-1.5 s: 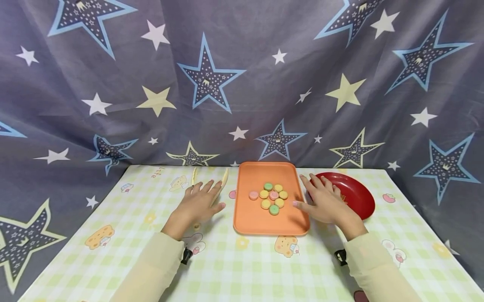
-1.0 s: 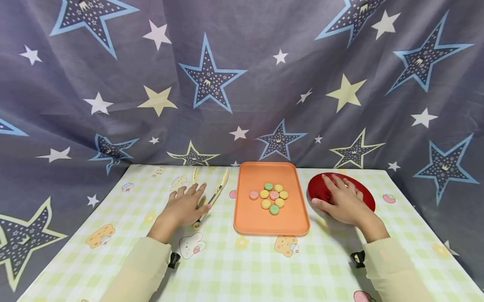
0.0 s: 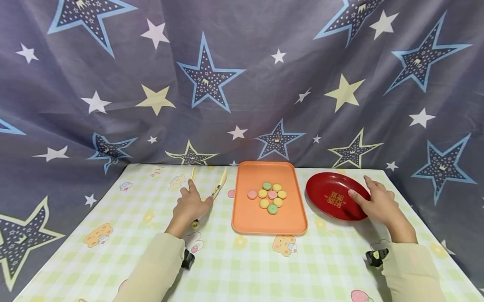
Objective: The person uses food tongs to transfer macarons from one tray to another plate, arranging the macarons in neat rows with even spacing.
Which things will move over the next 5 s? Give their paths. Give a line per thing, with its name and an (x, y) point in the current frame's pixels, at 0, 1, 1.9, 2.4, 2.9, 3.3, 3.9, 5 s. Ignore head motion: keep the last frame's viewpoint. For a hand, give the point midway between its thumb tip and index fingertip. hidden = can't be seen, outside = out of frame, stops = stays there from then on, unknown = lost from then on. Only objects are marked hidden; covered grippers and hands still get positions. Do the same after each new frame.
cream-tipped food tongs: (206, 192) (206, 192) (206, 190) (206, 183) (208, 178) (212, 176) (231, 183) (237, 194)
left hand: (195, 187) (197, 194) (198, 194) (196, 191) (199, 184) (202, 183) (217, 191) (225, 200)
right hand: (350, 184) (363, 188) (364, 199) stops

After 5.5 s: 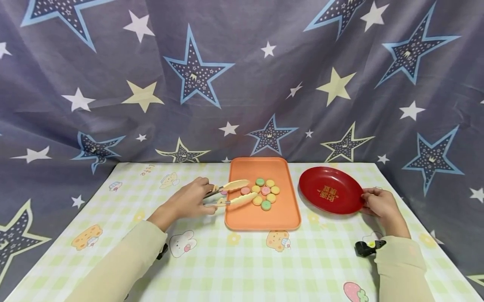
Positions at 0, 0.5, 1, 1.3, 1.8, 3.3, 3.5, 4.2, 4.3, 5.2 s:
cream-tipped food tongs: (226, 195) (225, 196) (225, 196) (225, 196) (227, 192) (273, 180) (280, 181) (301, 179) (303, 179) (305, 181)
pink macaron: (245, 190) (245, 190) (245, 190) (245, 189) (248, 186) (293, 174) (300, 175) (319, 175) (320, 175) (315, 179)
left hand: (210, 200) (207, 200) (207, 200) (207, 200) (210, 195) (257, 186) (262, 186) (281, 184) (284, 186) (289, 190)

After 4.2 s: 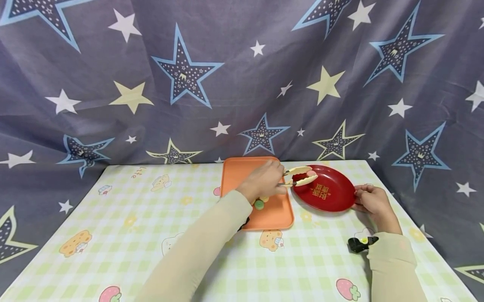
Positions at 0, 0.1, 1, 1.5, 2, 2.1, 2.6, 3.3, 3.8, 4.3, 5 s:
cream-tipped food tongs: (293, 178) (295, 178) (297, 180) (295, 175) (274, 176) (271, 177) (247, 187) (229, 194) (225, 196) (227, 196) (228, 192)
left hand: (274, 184) (276, 185) (282, 189) (277, 183) (256, 184) (251, 185) (229, 193) (210, 200) (207, 201) (209, 202) (211, 198)

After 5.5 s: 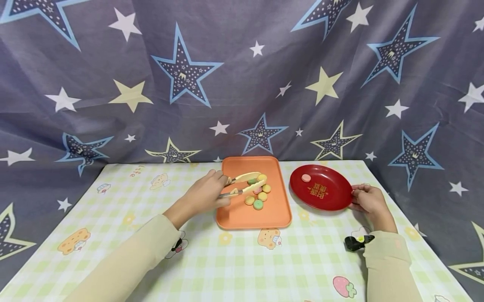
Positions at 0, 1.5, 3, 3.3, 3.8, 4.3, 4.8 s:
cream-tipped food tongs: (239, 185) (302, 183) (300, 181) (300, 180) (290, 178) (266, 183) (242, 192)
yellow macaron: (262, 178) (323, 178) (315, 178) stops
left hand: (221, 192) (282, 189) (284, 186) (283, 184) (271, 185) (248, 189) (225, 195)

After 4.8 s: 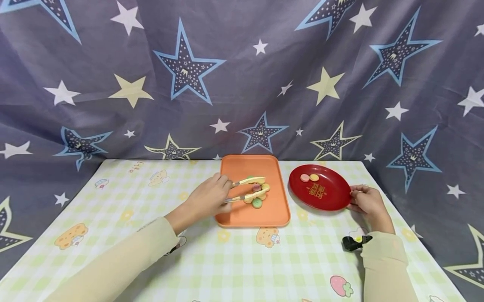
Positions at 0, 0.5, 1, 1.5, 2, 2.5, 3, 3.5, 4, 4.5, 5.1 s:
cream-tipped food tongs: (242, 190) (232, 199) (223, 203) (222, 204) (224, 204) (224, 204) (227, 201) (235, 194) (249, 190) (270, 189) (284, 188)
yellow macaron: (249, 200) (249, 200) (249, 200) (249, 200) (248, 197) (249, 197) (252, 194) (260, 187) (275, 183) (295, 182) (308, 182)
left hand: (225, 194) (213, 201) (205, 205) (204, 207) (206, 208) (207, 208) (209, 205) (216, 199) (231, 196) (252, 194) (265, 193)

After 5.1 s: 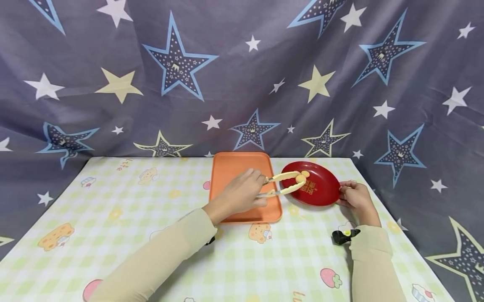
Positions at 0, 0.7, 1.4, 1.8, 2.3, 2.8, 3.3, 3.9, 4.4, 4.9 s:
cream-tipped food tongs: (277, 185) (289, 184) (295, 181) (299, 179) (300, 178) (299, 178) (300, 177) (298, 174) (288, 176) (271, 176)
yellow macaron: (300, 179) (312, 178) (313, 176) stops
left hand: (258, 190) (270, 189) (276, 187) (281, 185) (284, 184) (286, 184) (285, 183) (281, 180) (269, 181) (254, 182)

